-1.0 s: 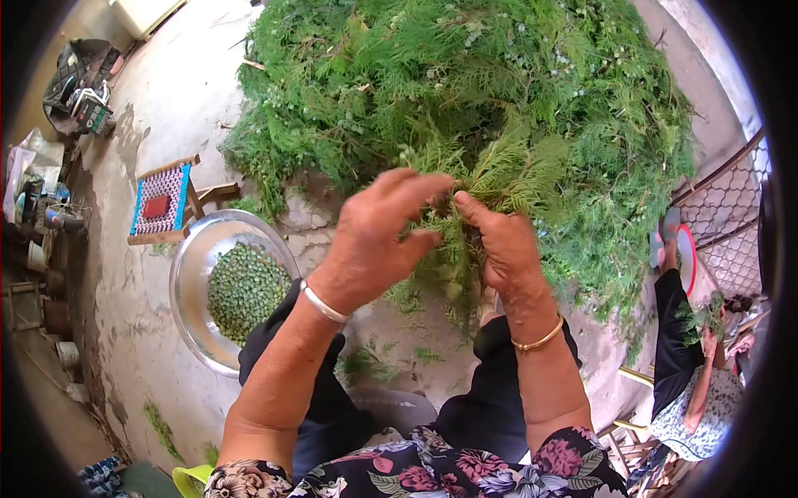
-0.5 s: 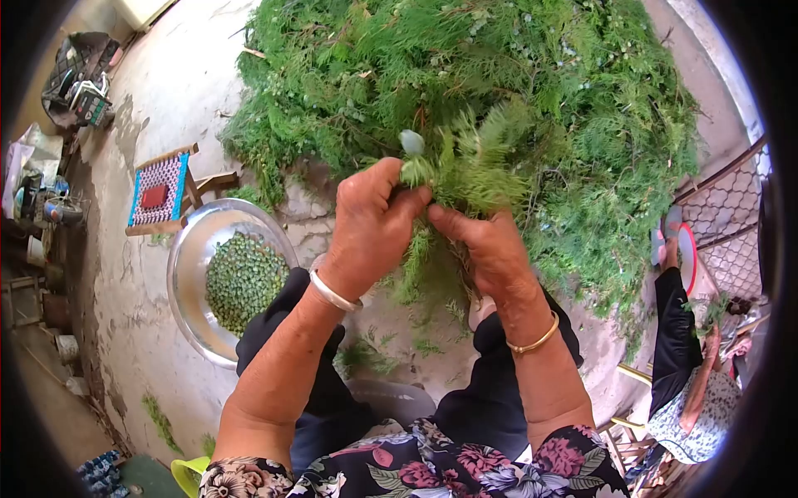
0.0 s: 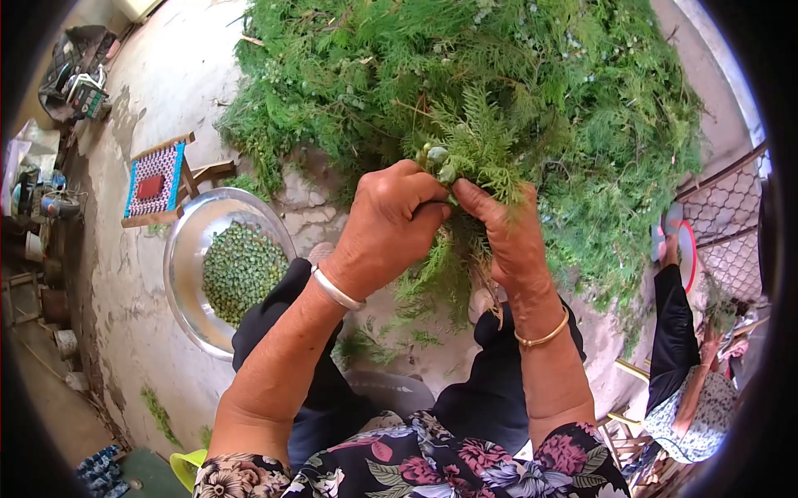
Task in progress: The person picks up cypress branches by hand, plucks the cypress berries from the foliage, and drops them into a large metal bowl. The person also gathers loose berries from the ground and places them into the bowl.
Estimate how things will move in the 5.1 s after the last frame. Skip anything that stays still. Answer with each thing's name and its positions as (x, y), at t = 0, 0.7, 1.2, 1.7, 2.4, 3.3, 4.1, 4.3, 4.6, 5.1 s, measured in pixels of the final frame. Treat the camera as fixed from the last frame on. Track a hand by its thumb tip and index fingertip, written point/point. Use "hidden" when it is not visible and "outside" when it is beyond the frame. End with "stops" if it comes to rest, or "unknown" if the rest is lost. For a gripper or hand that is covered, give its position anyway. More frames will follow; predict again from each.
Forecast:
green cypress branch: (468, 193) (460, 203) (494, 232) (483, 220) (486, 224) (471, 237) (481, 238) (490, 238) (511, 228) (531, 242)
handful of green cypress berries: hidden hidden (367, 182) (367, 185) (368, 188) (402, 225) (354, 179) (342, 169) (366, 201) (404, 235)
left hand: (438, 205)/(435, 194) (431, 190)/(428, 163) (364, 124)/(397, 141) (440, 188)/(449, 188) (376, 132)/(389, 149) (430, 194)/(448, 177) (392, 152)/(384, 151) (333, 108)/(366, 127) (386, 164)/(390, 171) (420, 186)/(423, 208)
right hand: (461, 182)/(454, 173) (459, 190)/(453, 202) (541, 169)/(536, 206) (506, 176)/(508, 220) (491, 256)/(482, 256) (476, 254)/(453, 230) (484, 258)/(467, 265) (553, 213)/(511, 237) (592, 204)/(567, 227) (614, 210)/(609, 228)

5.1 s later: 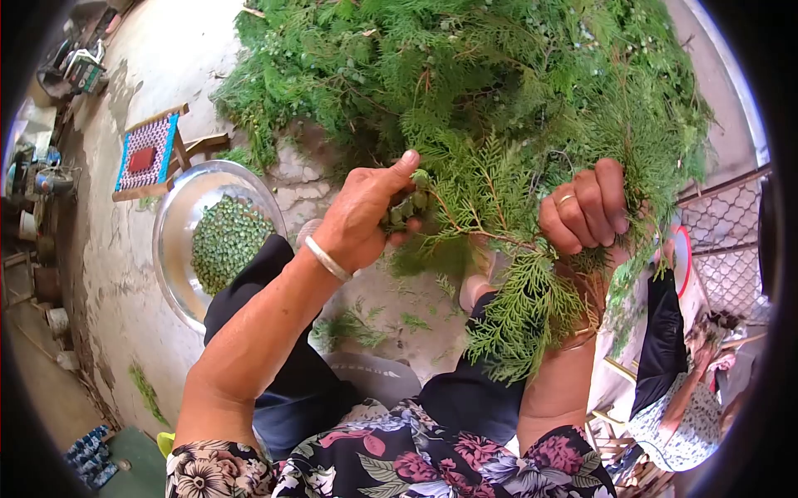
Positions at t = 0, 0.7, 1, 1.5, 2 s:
green cypress branch: (536, 230) (447, 146) (425, 200) (439, 218) (430, 202)
handful of green cypress berries: (399, 214) (325, 147) (378, 182) (358, 180) hidden
left hand: (418, 162)/(421, 186) (334, 103)/(338, 103) (388, 132)/(417, 135) (392, 134)/(407, 125) (407, 148)/(411, 142)
right hand: (629, 205)/(621, 223) (494, 174)/(525, 144) (432, 195)/(438, 146) (431, 202)/(431, 195) (430, 197)/(450, 224)

